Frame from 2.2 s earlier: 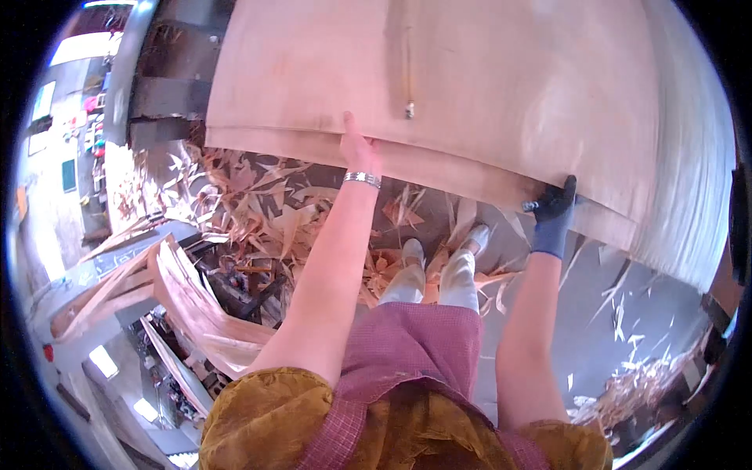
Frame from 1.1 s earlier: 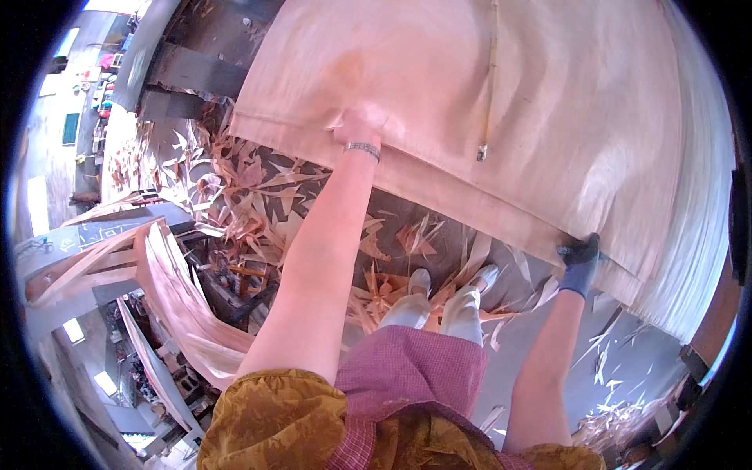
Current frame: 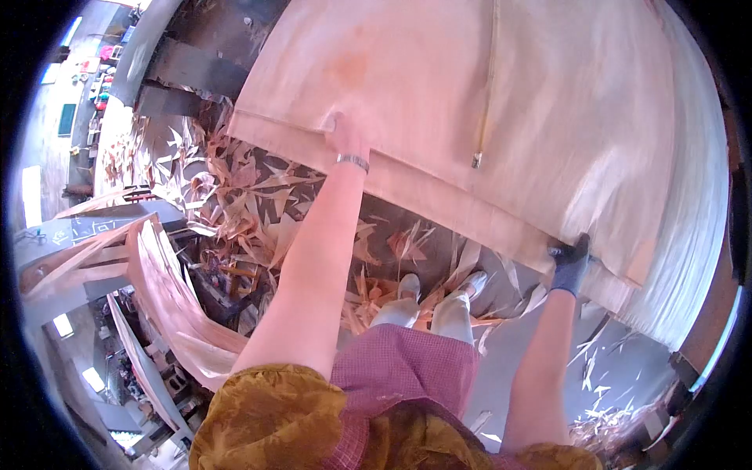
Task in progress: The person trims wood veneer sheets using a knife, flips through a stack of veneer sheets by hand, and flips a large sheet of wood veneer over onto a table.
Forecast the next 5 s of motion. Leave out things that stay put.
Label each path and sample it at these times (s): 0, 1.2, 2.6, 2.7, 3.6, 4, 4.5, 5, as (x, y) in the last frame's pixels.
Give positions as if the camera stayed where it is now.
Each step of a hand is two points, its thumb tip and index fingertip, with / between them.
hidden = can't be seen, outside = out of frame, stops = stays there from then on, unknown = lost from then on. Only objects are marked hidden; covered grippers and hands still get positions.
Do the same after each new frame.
long thin bamboo stick: (492, 59) (492, 59) (492, 59) (492, 59) (492, 59) (492, 59) (492, 59) (514, 38)
large pale veneer sheet: (470, 80) (455, 51) (544, 68) (548, 72) (655, 189) (663, 246) (666, 234) (511, 14)
small dark trimming knife: (559, 251) (557, 254) (559, 252) (558, 251) (538, 305) (564, 296) (535, 308) (451, 313)
left hand: (338, 109)/(339, 114) (306, 122)/(299, 125) (304, 116)/(311, 119) (310, 115)/(313, 118) (549, 279)/(588, 249) (565, 293)/(602, 290) (572, 291)/(601, 278) (465, 142)/(457, 130)
right hand: (584, 232)/(579, 229) (585, 236)/(576, 233) (595, 238)/(588, 237) (593, 241)/(585, 239) (545, 306)/(543, 302) (569, 295)/(562, 293) (544, 310)/(539, 305) (442, 314)/(448, 309)

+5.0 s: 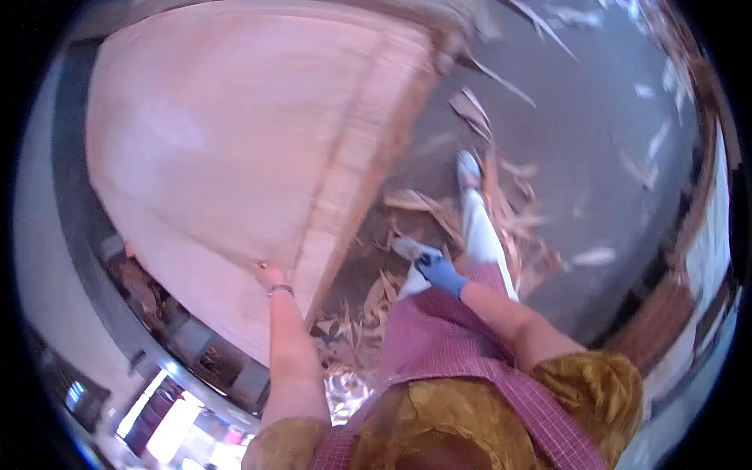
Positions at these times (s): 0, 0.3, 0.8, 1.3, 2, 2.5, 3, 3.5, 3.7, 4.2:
long thin bamboo stick: (194, 239) (193, 260) (163, 213) (132, 131) (154, 296) (179, 349) (183, 384) (209, 416) (217, 421) (228, 432)
small dark trimming knife: (423, 260) (387, 285) (313, 280) hidden hidden (249, 371) (245, 404) (255, 431) (255, 436) (256, 442)
left hand: (269, 260)/(264, 260) (252, 291)/(259, 289) (346, 360)/(348, 352) (398, 383)/(401, 382) (387, 409)/(388, 405) (341, 428)/(343, 426) (363, 434)/(367, 432) (315, 453)/(316, 451) (324, 451)/(326, 450) (315, 453)/(318, 453)
right hand: (419, 271)/(419, 262) (385, 286)/(380, 283) (297, 279)/(309, 278) (304, 172)/(323, 161) (264, 321)/(278, 318) (238, 367)/(245, 370) (232, 404)/(235, 402) (247, 432)/(250, 430) (247, 436)/(249, 434) (251, 442)/(253, 441)

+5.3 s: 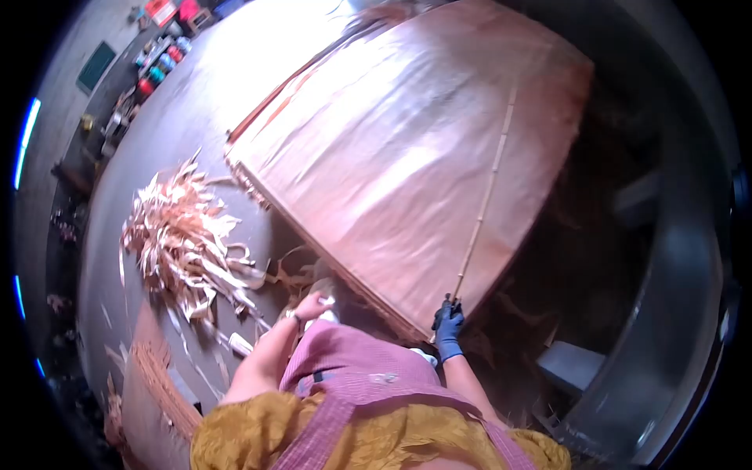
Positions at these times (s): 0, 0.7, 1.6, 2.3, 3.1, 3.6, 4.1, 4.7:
long thin bamboo stick: (490, 192) (426, 155) (434, 154) (429, 153) (432, 158) (432, 158) (433, 159) (379, 127)
small dark trimming knife: (442, 317) (366, 250) (370, 252) (367, 247) (370, 249) (370, 249) (371, 251) (300, 166)
large orange veneer sheet with a torn notch: (417, 159) (417, 159) (417, 159) (417, 159) (417, 159) (350, 154) (350, 145) (338, 104)
left hand: (332, 305)/(325, 300) (256, 179)/(256, 179) (262, 154)/(257, 149) (259, 148)/(259, 149) (266, 140)/(261, 133) (268, 139)/(265, 133) (268, 132)/(265, 134) (272, 114)/(272, 120)
right hand: (445, 300)/(446, 296) (367, 234)/(374, 240) (371, 238)/(377, 245) (368, 234)/(374, 241) (369, 236)/(378, 242) (369, 237)/(378, 244) (371, 238)/(379, 243) (293, 164)/(300, 167)

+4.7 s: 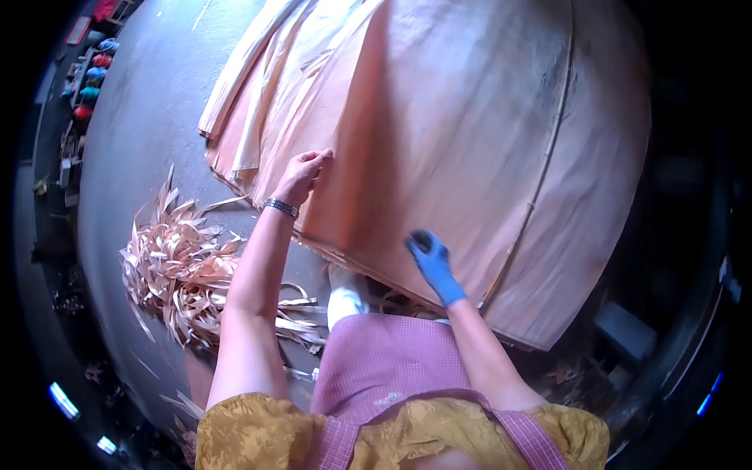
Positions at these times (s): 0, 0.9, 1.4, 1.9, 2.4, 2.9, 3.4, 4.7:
small dark trimming knife: (418, 241) (364, 182) (359, 184) (358, 185) (360, 183) (359, 185) (364, 190) (495, 274)
large orange veneer sheet with a torn notch: (476, 129) (466, 148) (468, 158) (466, 163) (467, 158) (466, 160) (469, 164) (495, 147)
left hand: (329, 150)/(330, 160) (308, 155)/(306, 158) (352, 165)/(349, 169) (348, 164)/(346, 173) (344, 170)/(339, 177) (342, 173)/(342, 182) (337, 175)/(341, 183) (348, 160)/(349, 159)
right hand: (408, 242)/(414, 237) (350, 176)/(354, 186) (348, 178)/(347, 187) (347, 180)/(346, 188) (343, 182)/(345, 187) (343, 185)/(346, 190) (348, 191)/(353, 198) (494, 273)/(507, 274)

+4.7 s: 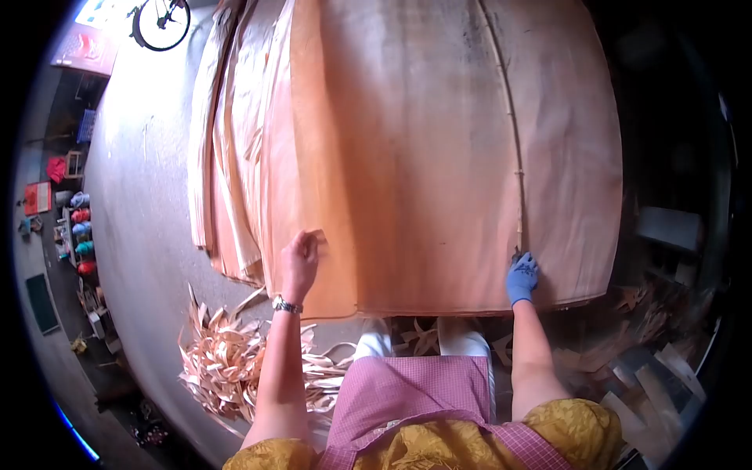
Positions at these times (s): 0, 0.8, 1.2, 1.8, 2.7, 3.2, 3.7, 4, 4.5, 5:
long thin bamboo stick: (515, 129) (560, 253) (571, 319) hidden hidden hidden hidden hidden hidden hidden
small dark trimming knife: (517, 257) (515, 308) (533, 326) (543, 339) (638, 351) (699, 376) hidden hidden hidden hidden
large orange veneer sheet with a torn notch: (452, 141) (584, 152) (608, 171) (598, 170) (704, 172) hidden hidden hidden hidden hidden
left hand: (314, 240)/(315, 238) (613, 201)/(608, 196) (639, 215)/(636, 211) (650, 230)/(644, 221) (572, 319)/(564, 313) (676, 321)/(670, 302) (728, 280)/(731, 262) unknown
right hand: (516, 257)/(528, 252) (515, 298)/(513, 299) (536, 320)/(532, 320) (537, 342)/(555, 323) (642, 340)/(635, 347) unknown

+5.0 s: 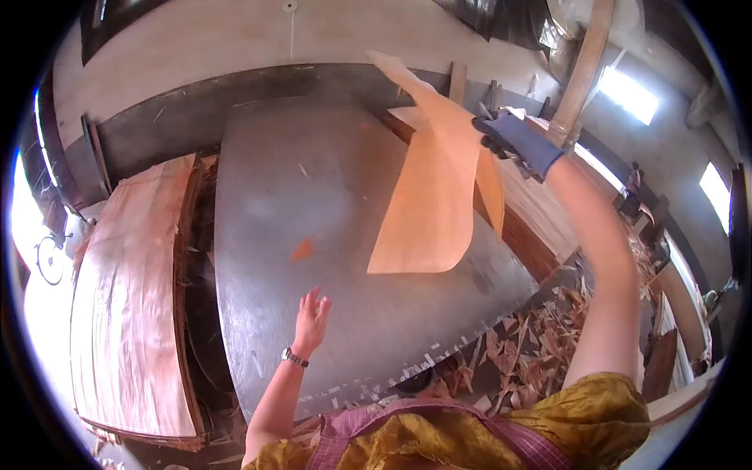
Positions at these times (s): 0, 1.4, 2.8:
long thin bamboo stick: hidden (417, 316) (369, 359)
small dark trimming knife: (508, 143) (427, 341) (503, 283)
large orange veneer sheet with a torn notch: (437, 176) (450, 222) (422, 223)
left hand: (327, 300)/(318, 287) (428, 305)/(426, 313) (364, 320)/(361, 325)
right hand: (472, 122)/(485, 130) (426, 344)/(420, 336) (500, 270)/(495, 273)

